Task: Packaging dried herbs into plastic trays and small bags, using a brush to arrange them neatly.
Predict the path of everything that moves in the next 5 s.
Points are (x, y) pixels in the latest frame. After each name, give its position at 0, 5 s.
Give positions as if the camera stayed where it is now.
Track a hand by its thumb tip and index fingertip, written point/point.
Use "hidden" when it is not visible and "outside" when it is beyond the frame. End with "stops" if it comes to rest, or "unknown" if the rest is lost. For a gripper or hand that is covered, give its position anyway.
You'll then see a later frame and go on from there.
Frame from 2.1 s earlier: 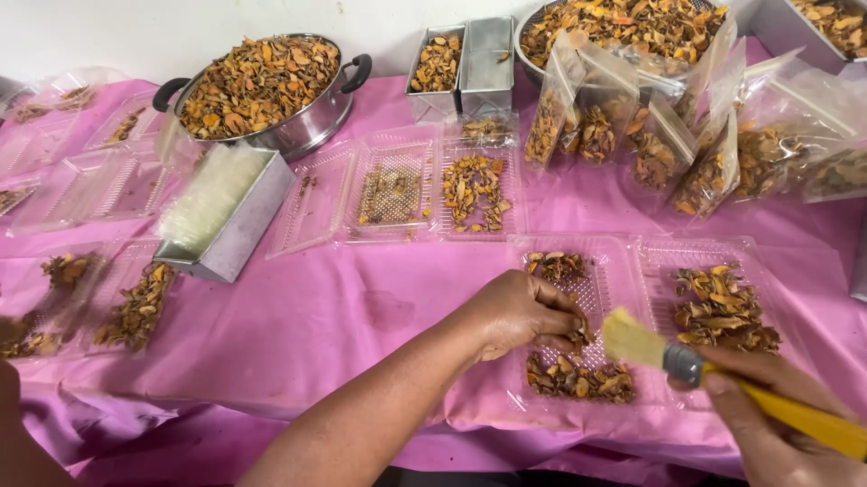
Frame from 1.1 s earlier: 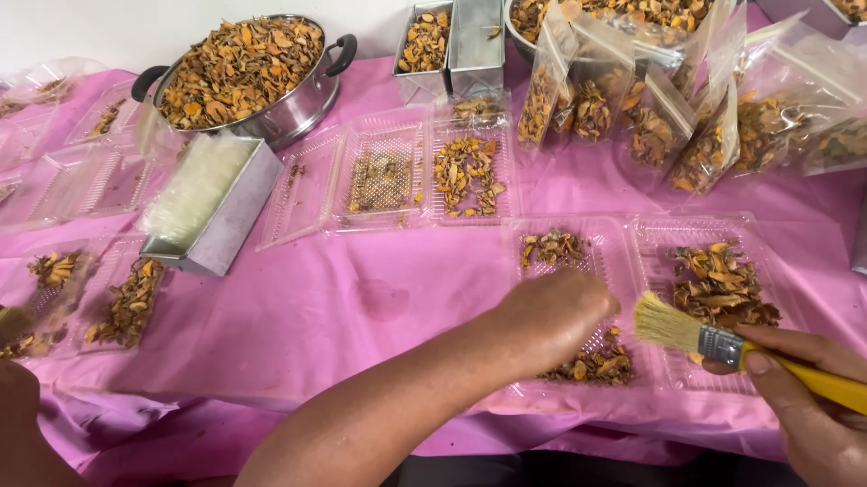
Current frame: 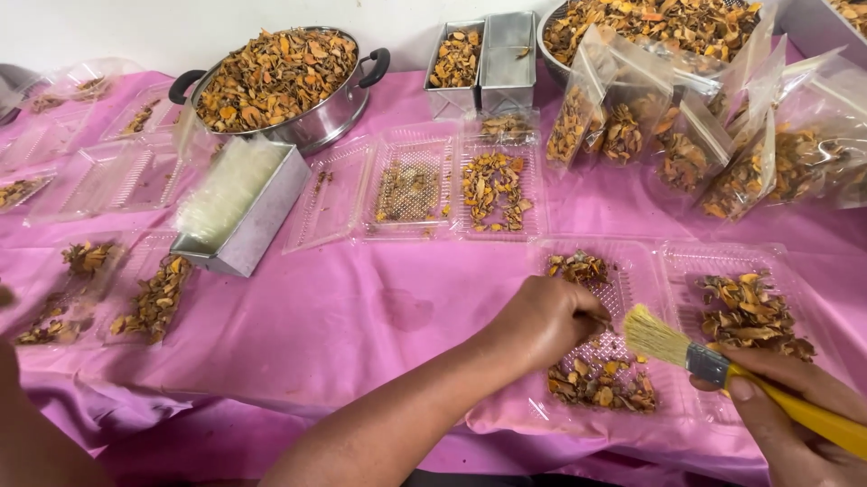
yellow-handled paintbrush: (752, 383) (638, 373)
left hand: (606, 329)/(618, 324) (585, 351)/(583, 371)

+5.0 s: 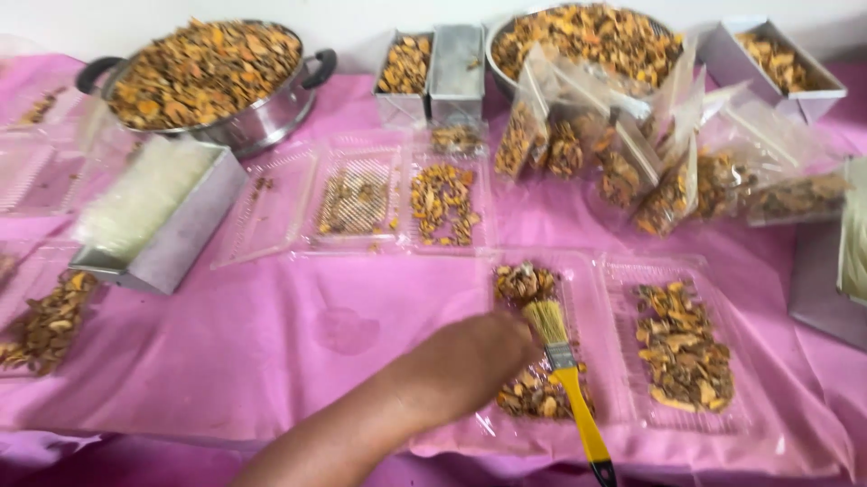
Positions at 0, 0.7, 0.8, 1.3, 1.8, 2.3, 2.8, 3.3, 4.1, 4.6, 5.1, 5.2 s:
yellow-handled paintbrush: (570, 386) (609, 378) (640, 381) (676, 418) (694, 383) (711, 392) (693, 393) (709, 392) (686, 366) (709, 369) (712, 380) (700, 377)
left hand: (521, 364)/(520, 385) (506, 392)/(506, 406) (514, 377)/(513, 387) (545, 321)/(551, 277) (526, 267)/(531, 231) (542, 351)/(564, 349) (530, 394)/(518, 406) (549, 347)/(560, 334) (536, 330)/(542, 306) (540, 278)/(543, 282) (559, 378)/(549, 383) (553, 382)/(556, 388)

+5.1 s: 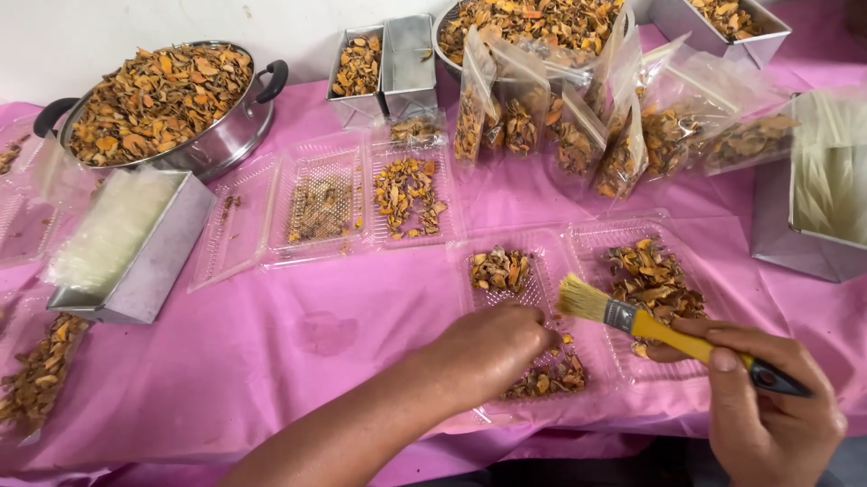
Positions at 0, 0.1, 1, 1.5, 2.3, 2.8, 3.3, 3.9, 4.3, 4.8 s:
yellow-handled paintbrush: (673, 338) (664, 337) (610, 322) (606, 323) (610, 329) (642, 376) (653, 382) (686, 364) (595, 335) (604, 360)
left hand: (536, 356)/(528, 362) (532, 361)/(535, 367) (542, 377)/(565, 384) (543, 379)/(529, 385) (521, 365)/(517, 361) (533, 323)/(536, 304) (517, 314)/(517, 296) (489, 255)/(494, 267) (505, 286)/(485, 294) (421, 321)/(442, 281)
right hand: (718, 347)/(707, 334) (701, 344)/(696, 335) (634, 344)/(629, 328) (632, 347)/(627, 330) (636, 351)/(634, 332) (705, 403)/(687, 386) (712, 394)/(683, 383) (742, 383)/(719, 369) (615, 370)/(607, 346) (625, 369)/(611, 345)

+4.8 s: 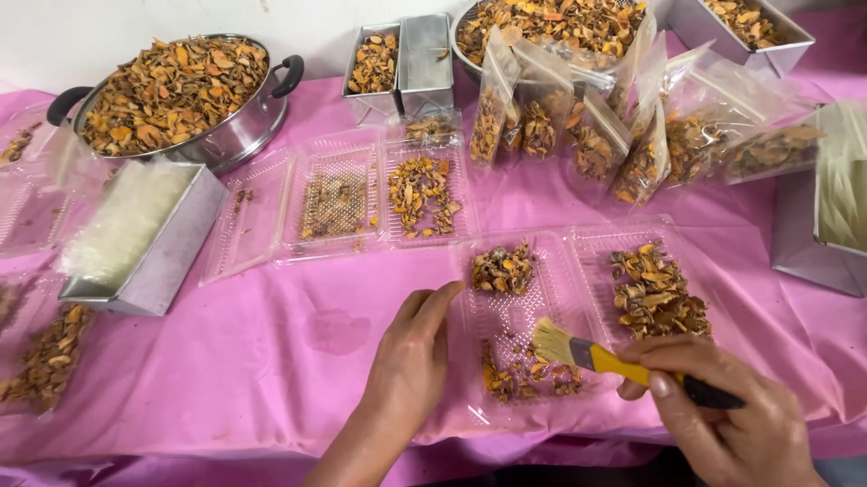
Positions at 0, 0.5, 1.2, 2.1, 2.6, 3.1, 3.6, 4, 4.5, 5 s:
yellow-handled paintbrush: (626, 368) (587, 347) (590, 378) (567, 385) (609, 374) (576, 365) (679, 336) (688, 334) (657, 335) (692, 339)
small bunch of dried herb pieces: (530, 375) (533, 379) (536, 357) (543, 358) (550, 355) (557, 385) (571, 379) stops
left hand: (435, 322)/(457, 283) (467, 348)/(452, 292) (469, 348)/(448, 290) (470, 349)/(451, 293) (471, 347)/(451, 291) (473, 346)/(452, 288) (474, 347)/(448, 287) (546, 389)/(583, 368) (558, 391)/(577, 396) (542, 376)/(557, 379)
right hand: (648, 378)/(633, 353) (599, 354)/(587, 332) (605, 378)/(581, 360) (591, 380)/(567, 366) (622, 371)/(600, 359) (600, 365)/(579, 351) (707, 326)/(692, 316) (724, 331)/(718, 317) (688, 334)/(683, 324) (735, 335)/(728, 327)

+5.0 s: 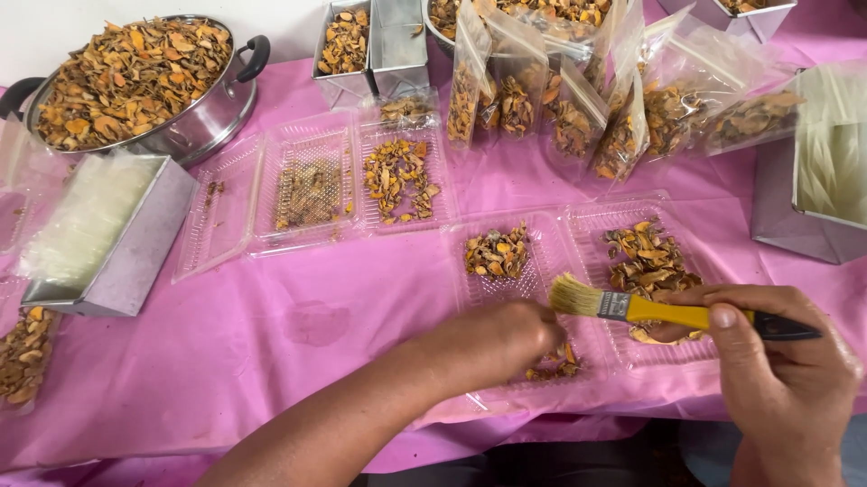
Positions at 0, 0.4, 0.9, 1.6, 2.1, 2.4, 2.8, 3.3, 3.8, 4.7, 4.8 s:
yellow-handled paintbrush: (675, 314) (663, 340) (671, 355) (697, 332) (671, 323) (613, 340) (640, 355) (596, 348) (578, 369) (628, 383) (642, 381)
small bunch of dried herb pieces: (557, 360) (534, 331) (537, 328) (498, 225) (502, 252) stops
left hand: (528, 356)/(543, 359) (535, 330)/(542, 312) (531, 325)/(536, 304) (498, 232)/(507, 221) (466, 246)/(500, 230) (490, 290)/(501, 275) (463, 315)/(481, 294) (456, 322)/(469, 294) (456, 323)/(463, 293) (460, 334)/(464, 290) (461, 336)/(464, 291)
right hand: (717, 308)/(711, 300) (724, 351)/(706, 334) (728, 349)/(702, 344) (764, 328)/(734, 326) (715, 329)/(700, 317) (642, 356)/(628, 334) (667, 366)/(650, 345) (632, 362)/(609, 343) (603, 360)/(577, 353) (643, 400)/(626, 382) (653, 397)/(634, 377)

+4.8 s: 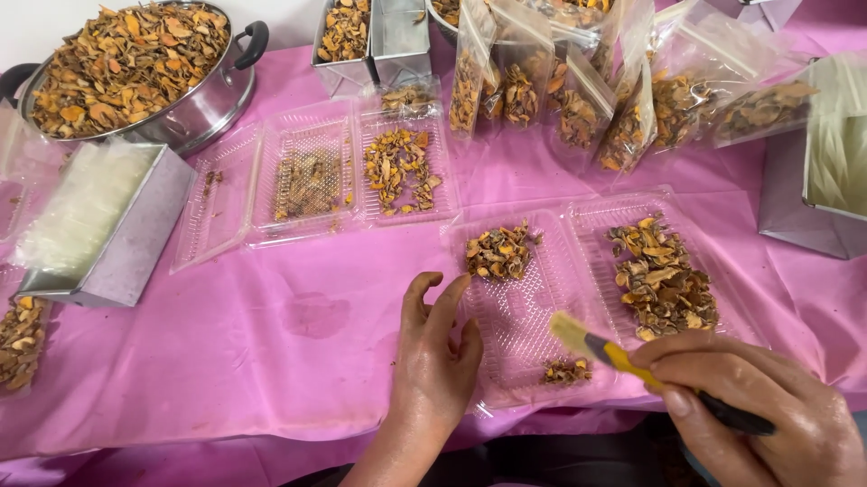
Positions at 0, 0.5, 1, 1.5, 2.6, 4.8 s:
yellow-handled paintbrush: (648, 376) (689, 340) (617, 334) (620, 335) (710, 372) hidden
left hand: (462, 328)/(467, 283) (494, 341)/(510, 309) (550, 393)/(573, 392) (557, 384)/(545, 388) (541, 328)/(549, 313) (428, 295)/(423, 259)
right hand: (658, 392)/(639, 372) (736, 355)/(715, 329) (650, 369)/(646, 343) (652, 368)/(652, 344) (796, 397)/(761, 385) unknown

